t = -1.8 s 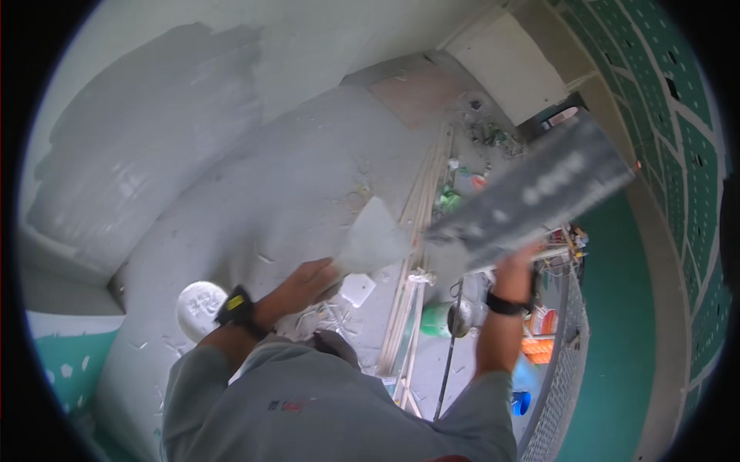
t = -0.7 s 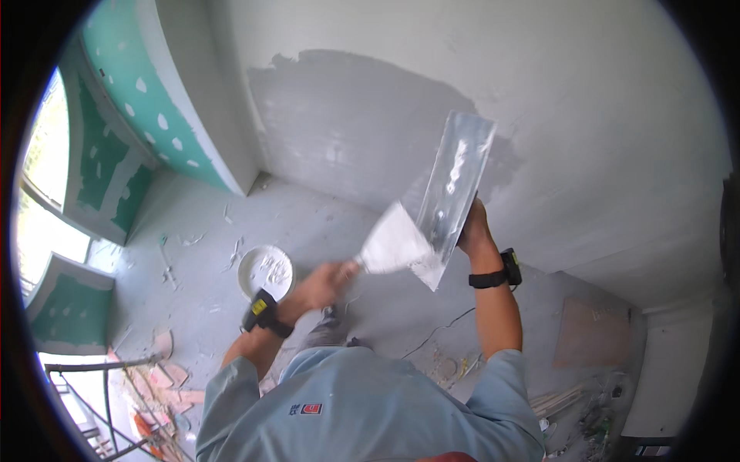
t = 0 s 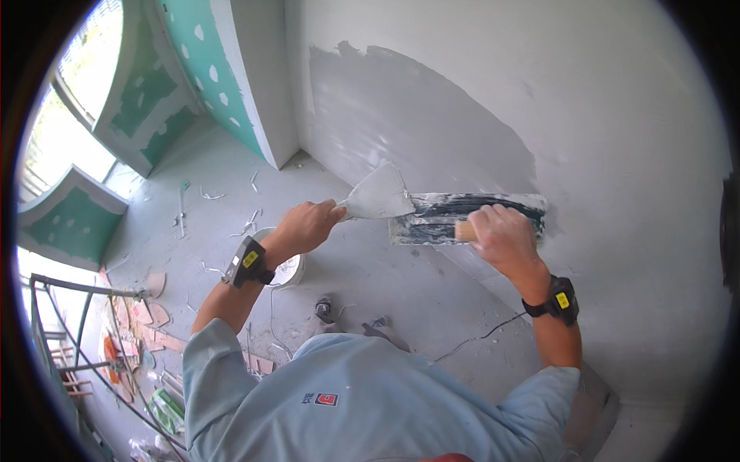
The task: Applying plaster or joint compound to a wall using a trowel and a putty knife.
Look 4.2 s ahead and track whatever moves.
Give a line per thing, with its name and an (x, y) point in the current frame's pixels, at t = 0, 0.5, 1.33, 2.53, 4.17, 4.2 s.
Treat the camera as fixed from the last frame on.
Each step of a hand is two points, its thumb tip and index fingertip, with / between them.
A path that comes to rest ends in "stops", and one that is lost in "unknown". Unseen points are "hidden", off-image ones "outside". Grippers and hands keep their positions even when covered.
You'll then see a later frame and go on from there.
rectangular steel trowel with wooden handle: (465, 218) (408, 248) (384, 219) (405, 263) (428, 210) (433, 213)
plaster-covered putty knife: (377, 198) (416, 155) (315, 192) (285, 257) (404, 177) (407, 177)
left hand: (341, 210)/(329, 220) (383, 181)/(371, 193) (311, 221)/(324, 234) (283, 263)/(278, 270) (363, 191)/(384, 161) (366, 190)/(386, 161)
right hand: (475, 233)/(477, 223) (409, 253)/(405, 248) (381, 252)/(379, 227) (414, 261)/(419, 262) (430, 216)/(412, 213) (434, 217)/(417, 213)

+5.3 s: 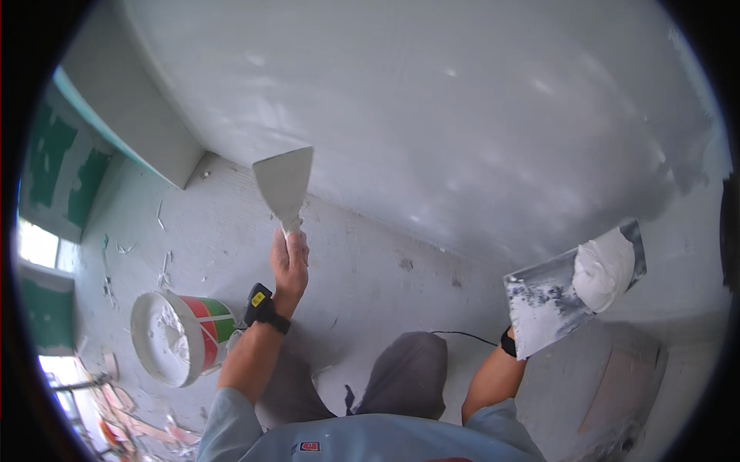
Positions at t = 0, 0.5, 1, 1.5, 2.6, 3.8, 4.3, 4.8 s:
rectangular steel trowel with wooden handle: (572, 289) (579, 282) (587, 311) (579, 309) (579, 303) (568, 319) (495, 292) (510, 269)
plaster-covered putty knife: (284, 189) (413, 146) (422, 121) (488, 241) (363, 269) (362, 226) (278, 285) (282, 281)
left hand: (294, 236)/(300, 228) (346, 109)/(368, 74) (361, 82)/(376, 49) (473, 193)/(497, 177) (311, 273)/(314, 268) (358, 246)/(353, 247) (308, 295)/(308, 297) (315, 290)/(315, 293)
right hand: (586, 293)/(578, 277) (592, 295)/(586, 277) (593, 324)/(590, 304) (582, 320)/(577, 297) (580, 309)/(571, 283) (582, 321)/(577, 301) (503, 290)/(495, 281) (505, 278)/(508, 275)

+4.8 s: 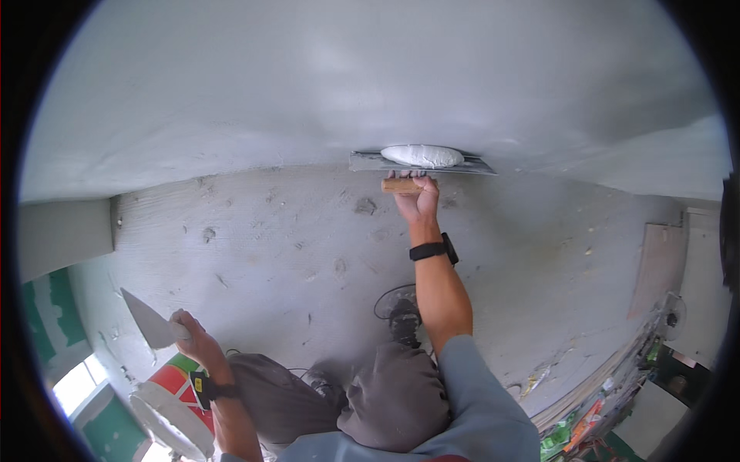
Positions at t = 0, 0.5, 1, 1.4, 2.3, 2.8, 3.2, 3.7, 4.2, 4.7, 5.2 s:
rectangular steel trowel with wooden handle: (422, 164) outside hidden hidden (409, 166) (412, 156) (488, 53) hidden hidden hidden (183, 127)
plaster-covered putty knife: (151, 323) (243, 220) (259, 197) (224, 225) (161, 296) (156, 317) (208, 247) (206, 246) (156, 247) (118, 284) (114, 379)
left hand: (183, 312)/(188, 312) (243, 245)/(240, 241) (254, 229)/(250, 224) (234, 249)/(230, 244) (194, 289)/(196, 291) (192, 304)/(193, 302) (220, 259)/(219, 256) (212, 269)/(209, 265) (178, 293)/(190, 286) (118, 347)/(161, 328) (138, 418)/(145, 415)
right hand: (418, 179)/(423, 173) (613, 20)/(589, 5) unknown

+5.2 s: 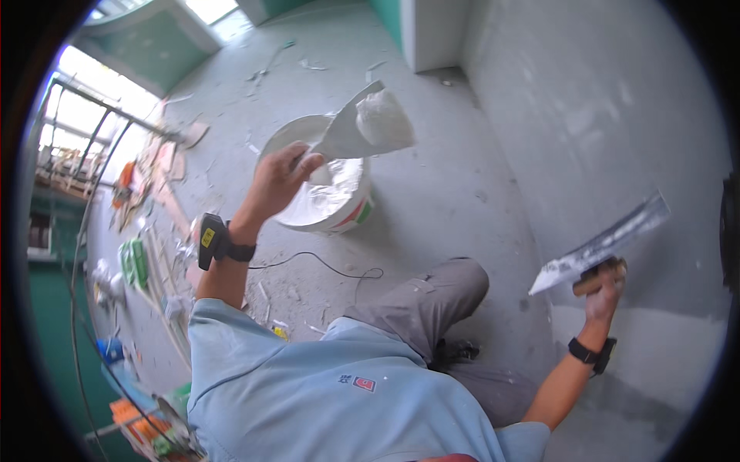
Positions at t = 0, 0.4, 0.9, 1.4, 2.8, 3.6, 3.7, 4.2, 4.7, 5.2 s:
rectangular steel trowel with wooden handle: (601, 246) (553, 256) (552, 257) (457, 216) (584, 382) (528, 396) (521, 378) (535, 348) (603, 383) hidden
plaster-covered putty knife: (358, 127) (319, 168) (331, 172) (339, 118) (582, 265) (477, 195) (473, 193) (462, 188) (471, 197) (466, 200)
left hand: (316, 161)/(307, 163) (303, 167)/(295, 171) (300, 165)/(290, 169) (290, 142)/(306, 141) (551, 244)/(521, 254) (454, 211)/(444, 222) (453, 211)/(441, 224) (443, 212)/(428, 223) (451, 212)/(440, 221) (444, 211)/(439, 211)
right hand: (601, 261)/(602, 257) (563, 267)/(562, 266) (565, 259)/(561, 256) (478, 207)/(458, 195) (618, 396)/(640, 361) (531, 409)/(542, 392) (523, 390)/(533, 376) (530, 348)/(531, 348) (596, 390)/(594, 391) unknown

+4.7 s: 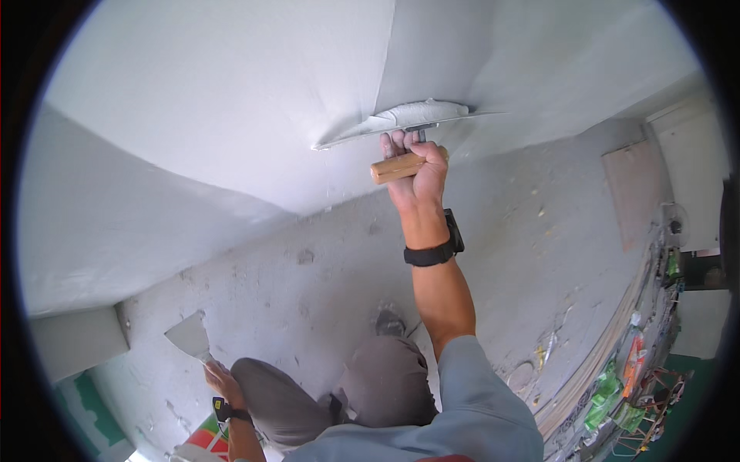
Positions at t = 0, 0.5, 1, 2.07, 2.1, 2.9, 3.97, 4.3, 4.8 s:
rectangular steel trowel with wooden handle: (405, 128) hidden hidden (380, 200) (378, 200) outside (514, 188) (423, 206) (417, 177)
plaster-covered putty knife: (191, 338) (203, 326) (194, 340) (189, 436) (189, 438) (198, 352) (184, 368) (180, 402) (189, 407)
left hand: (206, 362)/(219, 366) (215, 353)/(221, 348) (208, 364)/(209, 356) (215, 444)/(234, 442) (216, 447)/(236, 444) (217, 377)/(224, 373) (213, 385)/(223, 381) (210, 419)/(224, 421) (222, 423)/(233, 429)

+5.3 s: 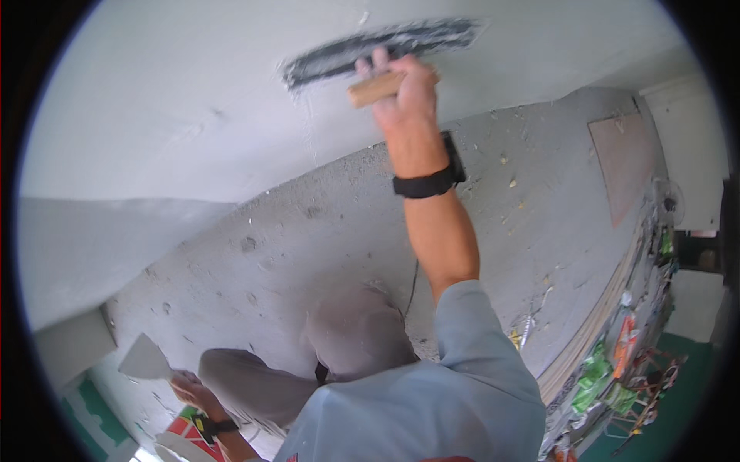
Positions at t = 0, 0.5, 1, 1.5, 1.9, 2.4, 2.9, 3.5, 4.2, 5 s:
rectangular steel trowel with wooden handle: (379, 52) (406, 149) (363, 146) outside hidden hidden (191, 158) (361, 173) (330, 148) hidden
plaster-covered putty knife: (147, 362) (143, 365) (157, 376) (163, 326) (150, 304) (40, 304) (40, 229) (79, 349) (137, 404) (120, 394)
left hand: (169, 378)/(187, 379) (168, 381)/(188, 377) (182, 392)/(198, 388) (181, 349)/(198, 346) (165, 332)/(178, 321) (79, 371)/(82, 319) (70, 334)/(122, 315) (113, 363)/(134, 351) (167, 412)/(184, 404) (142, 430)/(160, 418)
right hand: (393, 64)/(400, 55) (410, 156)/(407, 144) (361, 157)/(366, 154) outside unknown

